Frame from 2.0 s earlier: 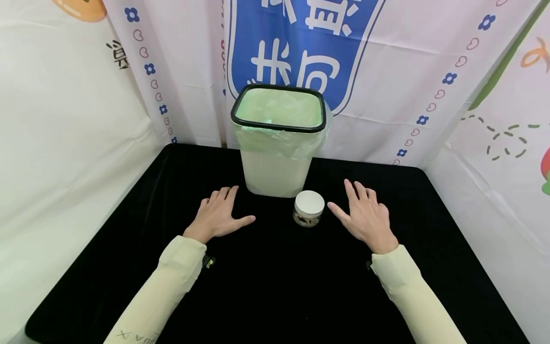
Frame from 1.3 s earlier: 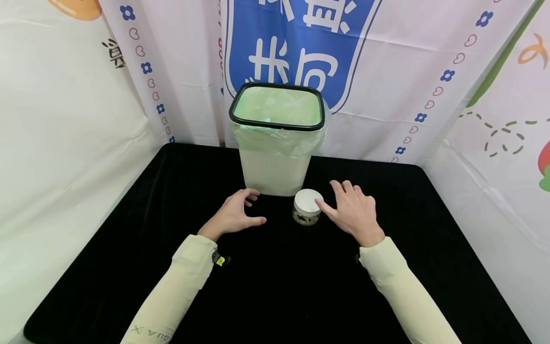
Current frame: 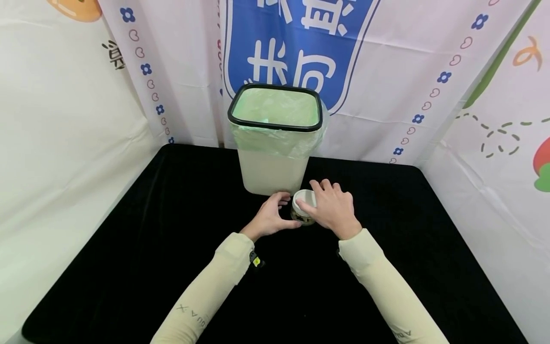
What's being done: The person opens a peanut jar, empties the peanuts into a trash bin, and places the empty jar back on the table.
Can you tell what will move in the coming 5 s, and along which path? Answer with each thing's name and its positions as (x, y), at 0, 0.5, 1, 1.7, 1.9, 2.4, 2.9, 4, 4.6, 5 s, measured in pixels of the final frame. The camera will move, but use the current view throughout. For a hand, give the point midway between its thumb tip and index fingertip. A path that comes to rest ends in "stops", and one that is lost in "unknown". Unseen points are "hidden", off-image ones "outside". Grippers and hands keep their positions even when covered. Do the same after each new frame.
white round jar lid: (305, 200) (304, 200) (303, 200) (302, 199) (301, 199) (299, 196) (294, 195) (291, 195) stops
left hand: (288, 207) (297, 207) (298, 207) (300, 207) (301, 207) (302, 204) (299, 201) stops
right hand: (298, 192) (294, 192) (291, 194) (290, 197) (290, 197) (289, 195) (284, 193) (279, 195) stops

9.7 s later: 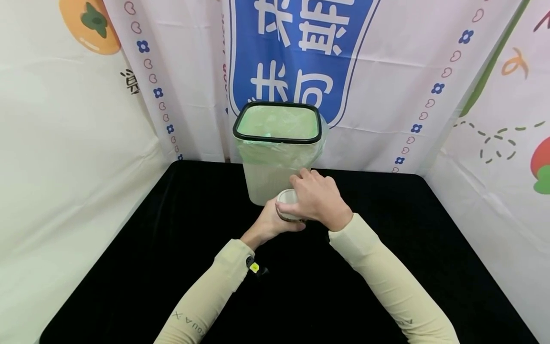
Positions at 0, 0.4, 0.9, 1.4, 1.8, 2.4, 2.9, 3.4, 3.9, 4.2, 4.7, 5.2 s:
right hand: (279, 197) (280, 201) (279, 206) (275, 204) (272, 198) (275, 202) (274, 204) (271, 204) (272, 197) stops

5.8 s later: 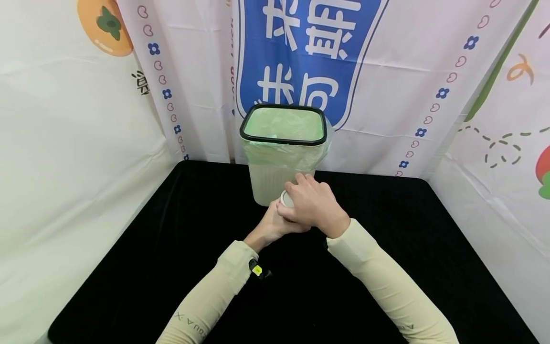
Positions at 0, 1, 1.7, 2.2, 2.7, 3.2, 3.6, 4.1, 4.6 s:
clear peanut jar: hidden (293, 215) (289, 210) (285, 208) (281, 208) (278, 205) (272, 203) (264, 200) (260, 199)
white round jar lid: (293, 200) (298, 196) (308, 193) (316, 193) (320, 197) (321, 201) (322, 204) (323, 212) (321, 220)
left hand: (300, 210) (299, 210) (292, 210) (287, 212) (284, 211) (281, 208) (276, 206) (268, 204) (264, 202)
right hand: (277, 198) (279, 194) (291, 192) (299, 191) (304, 196) (305, 201) (305, 204) (306, 211) (304, 218)

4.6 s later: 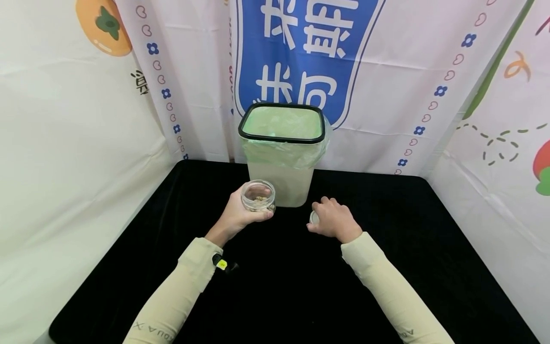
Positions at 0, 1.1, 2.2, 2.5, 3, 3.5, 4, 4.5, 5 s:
clear peanut jar: (259, 197) (250, 196) (243, 191) (240, 190) (234, 185) (229, 180) (225, 174) (222, 171) (221, 163)
white round jar lid: (320, 218) (318, 228) stops
left hand: (262, 200) (253, 198) (246, 193) (243, 192) (238, 186) (233, 181) (228, 176) (226, 172) (225, 163)
right hand: (303, 217) (299, 227) (298, 226) (298, 221) (307, 201) (310, 185) (320, 167) (324, 153) (322, 142)

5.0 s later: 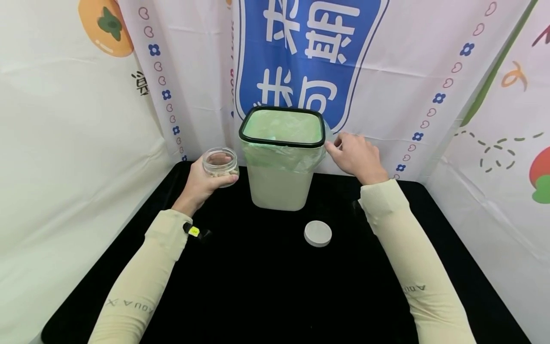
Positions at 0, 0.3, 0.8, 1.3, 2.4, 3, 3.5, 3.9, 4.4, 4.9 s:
clear peanut jar: (221, 165) (218, 162) (215, 161) (216, 154) (213, 138) (219, 129) (222, 121) (224, 116) (228, 111) (230, 105)
left hand: (225, 166) (222, 163) (220, 163) (221, 155) (218, 142) (223, 133) (225, 126) (227, 121) (229, 116) (228, 110)
right hand: (323, 146) (322, 142) (320, 139) (318, 138) (313, 137) (321, 140) (316, 140) stops

